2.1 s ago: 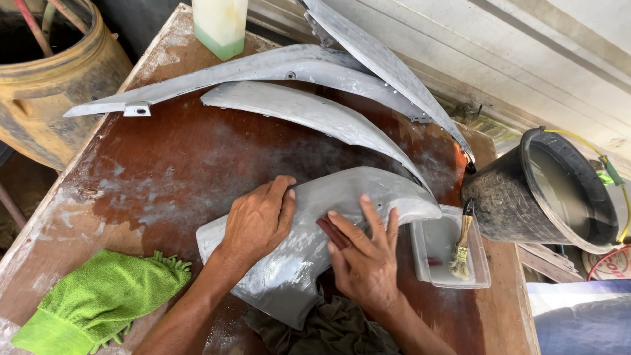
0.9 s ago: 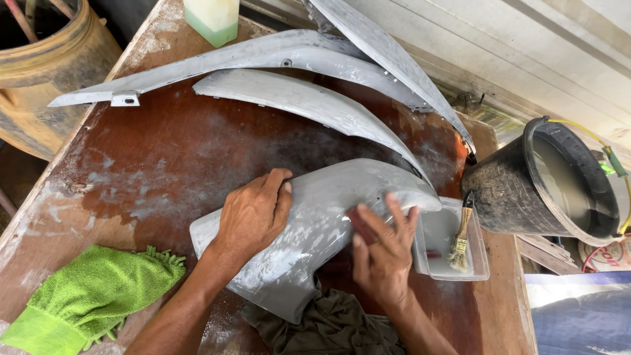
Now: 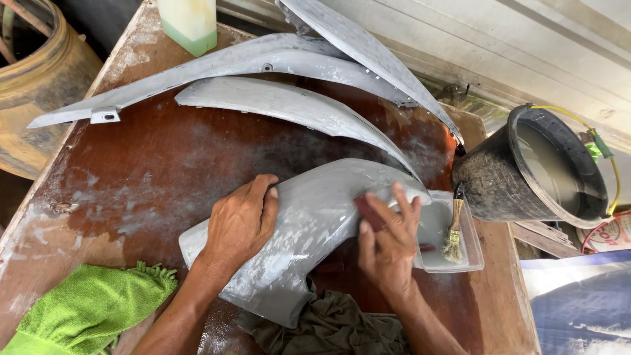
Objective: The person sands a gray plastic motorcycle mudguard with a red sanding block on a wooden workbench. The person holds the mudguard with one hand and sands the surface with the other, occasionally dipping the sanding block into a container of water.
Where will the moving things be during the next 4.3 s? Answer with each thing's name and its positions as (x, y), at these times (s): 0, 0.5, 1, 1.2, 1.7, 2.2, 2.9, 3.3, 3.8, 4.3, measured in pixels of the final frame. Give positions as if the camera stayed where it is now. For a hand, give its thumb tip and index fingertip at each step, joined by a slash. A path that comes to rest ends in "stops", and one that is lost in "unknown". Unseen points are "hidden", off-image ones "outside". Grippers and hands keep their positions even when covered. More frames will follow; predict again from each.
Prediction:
gray plastic mudguard: (298, 225) (298, 224) (295, 218) (294, 216) (291, 214) (290, 213) (298, 205) (298, 202) (286, 216) (286, 216)
red sanding block: (370, 212) (389, 197) (370, 213) (361, 224) (360, 222) (374, 204) (393, 214) (448, 218) hidden hidden
left hand: (271, 192)/(274, 182) (271, 191)/(276, 180) (271, 192)/(275, 180) (273, 192)/(275, 179) (273, 191)/(277, 178) (273, 191)/(276, 178) (317, 210)/(321, 180) (388, 254)/(404, 222) (425, 242)/(413, 222) (428, 230)/(420, 207)
right hand: (365, 220)/(358, 211) (381, 205)/(378, 189) (363, 218)/(357, 206) (355, 228)/(346, 213) (355, 228)/(347, 222) (373, 210)/(364, 203) (389, 226)/(386, 212) (446, 226)/(444, 206) (424, 226)/(422, 226) (442, 214)/(439, 208)

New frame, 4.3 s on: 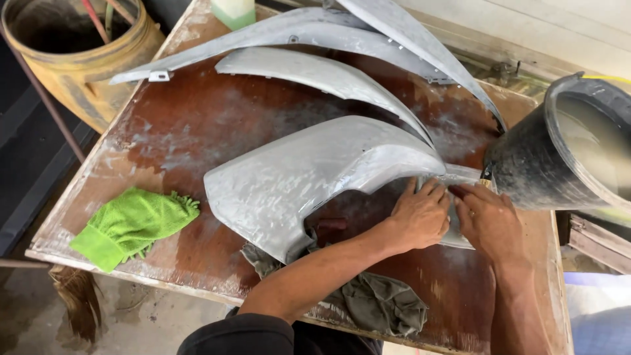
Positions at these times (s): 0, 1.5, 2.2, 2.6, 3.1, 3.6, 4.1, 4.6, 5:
red sanding block: hidden (348, 160) (307, 176) (308, 164) (295, 152) (272, 161) (262, 164) stops
left hand: (445, 219)/(441, 196) (257, 148)/(252, 166) (259, 150)/(255, 165) (257, 150)/(255, 164) (239, 135)/(250, 156) (234, 135)/(249, 154) (233, 135)/(252, 148) stops
right hand: (460, 201)/(459, 196) (343, 165)/(341, 158) (305, 187)/(304, 182) (305, 173)/(306, 172) (289, 157)/(295, 163) (268, 168)/(277, 175) (257, 173)/(262, 173) (262, 169)/(266, 171) (255, 171)/(260, 170)

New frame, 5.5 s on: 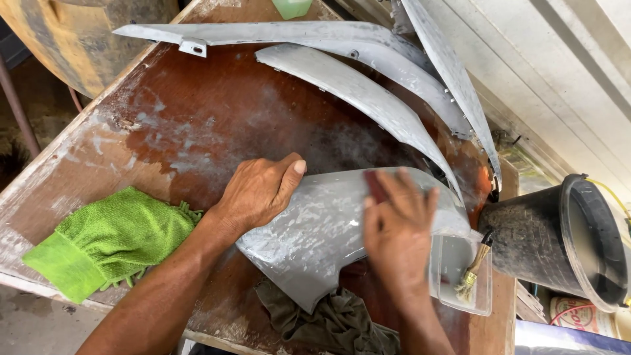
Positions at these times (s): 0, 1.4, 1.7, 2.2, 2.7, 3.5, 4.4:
red sanding block: (378, 187) (371, 243) (395, 226) (367, 234) (369, 232) (340, 240) (353, 222)
right hand: (367, 200)/(368, 214) (365, 249)/(373, 227) (390, 229)/(381, 251) (363, 238)/(351, 246) (361, 236)/(353, 236) (338, 245)/(333, 242) (348, 229)/(343, 237)

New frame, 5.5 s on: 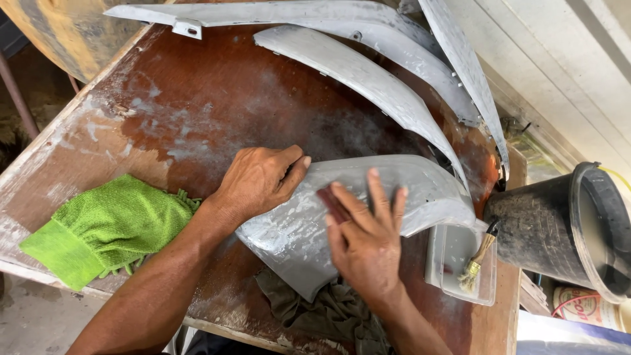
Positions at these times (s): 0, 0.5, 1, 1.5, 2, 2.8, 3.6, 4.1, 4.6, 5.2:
gray plastic mudguard: (339, 208) (339, 208) (338, 209) (338, 208) (339, 208) (342, 207) (366, 199) (371, 197) (373, 195) (370, 190)
red sanding block: (333, 205) (326, 198) (323, 193) (342, 213) (352, 234) (343, 258) (356, 246) (376, 237) (378, 231) (391, 228)
left hand: (301, 161)/(288, 174) (298, 162)/(292, 167) (295, 162)/(291, 166) (296, 160)/(293, 164) (297, 161)/(294, 166) (296, 160)/(291, 165) (344, 185)/(351, 151) (349, 194)/(350, 157) (345, 193)/(349, 158) (344, 192)/(347, 156)
right hand: (331, 213)/(333, 213) (324, 209)/(325, 207) (317, 207)/(320, 203) (342, 220)/(339, 226) (350, 235)/(337, 242) (340, 265)/(333, 253) (349, 241)/(353, 249) (368, 232)/(373, 237) (374, 231)/(374, 223) (387, 241)/(383, 218)

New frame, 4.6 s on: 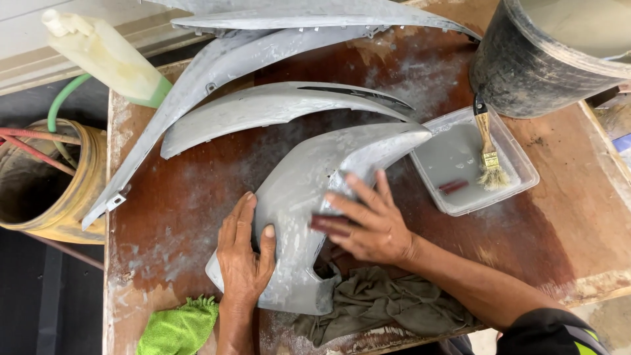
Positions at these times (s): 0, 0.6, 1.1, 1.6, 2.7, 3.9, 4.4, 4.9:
gray plastic mudguard: (301, 203) (294, 203) (294, 202) (294, 204) (291, 212) (270, 221) stops
red sanding block: (330, 225) (332, 217) (331, 215) (322, 237) (311, 238) (306, 298) (316, 305) (294, 303)
left hand: (270, 226)/(253, 200) (266, 228)/(247, 202) (267, 228)/(248, 203) (267, 229)/(250, 204) (265, 224)/(251, 198) (254, 224)/(235, 201) (232, 220)/(223, 209) (230, 219)/(228, 209)
right hand: (328, 227)/(321, 221) (334, 232)/(320, 215) (334, 227)/(324, 209) (326, 248)/(315, 235) (311, 245)/(297, 238) (315, 304)/(291, 297) (329, 311)/(303, 305) (309, 308)/(282, 304)

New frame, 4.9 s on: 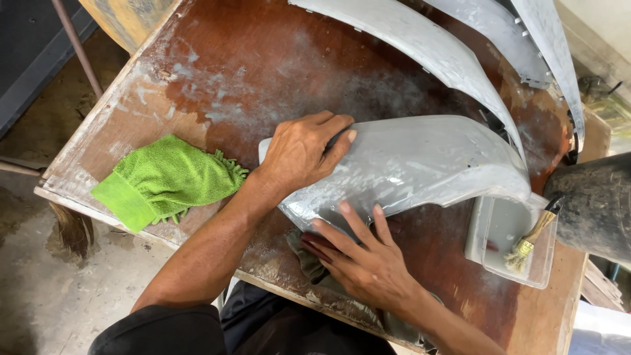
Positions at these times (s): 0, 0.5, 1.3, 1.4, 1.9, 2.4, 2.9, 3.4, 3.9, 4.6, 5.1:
gray plastic mudguard: (385, 170) (383, 170) (390, 172) (387, 173) (407, 161) (427, 152) (424, 150) (428, 151) (433, 154) (429, 159) (424, 158)
red sanding block: (318, 247) (329, 255) (333, 256) (332, 256) (352, 242) (383, 225) (416, 245) (372, 281) (385, 258) (405, 223) (395, 225)
dark olive rag: (327, 276) (327, 276) (327, 276) (327, 276) (327, 276) (327, 276) (327, 276) (346, 291) (352, 290) (378, 295) (378, 295)
left hand: (348, 135)/(347, 123) (348, 133)/(347, 124) (350, 137)/(353, 124) (352, 136)/(354, 125) (367, 126)/(365, 122) (392, 108)/(389, 115) (392, 96)/(373, 114) (394, 97)/(366, 120) (395, 107)/(369, 126) (392, 124)/(373, 126) (392, 124)/(367, 127)
right hand: (326, 260)/(310, 239) (339, 269)/(321, 249) (343, 269)/(329, 251) (340, 267)/(327, 249) (354, 255)/(348, 236) (383, 236)/(377, 219) (422, 258)/(406, 255) (380, 295)/(373, 294) (363, 299)/(374, 304) (398, 229)/(400, 217) (392, 232)/(388, 220)

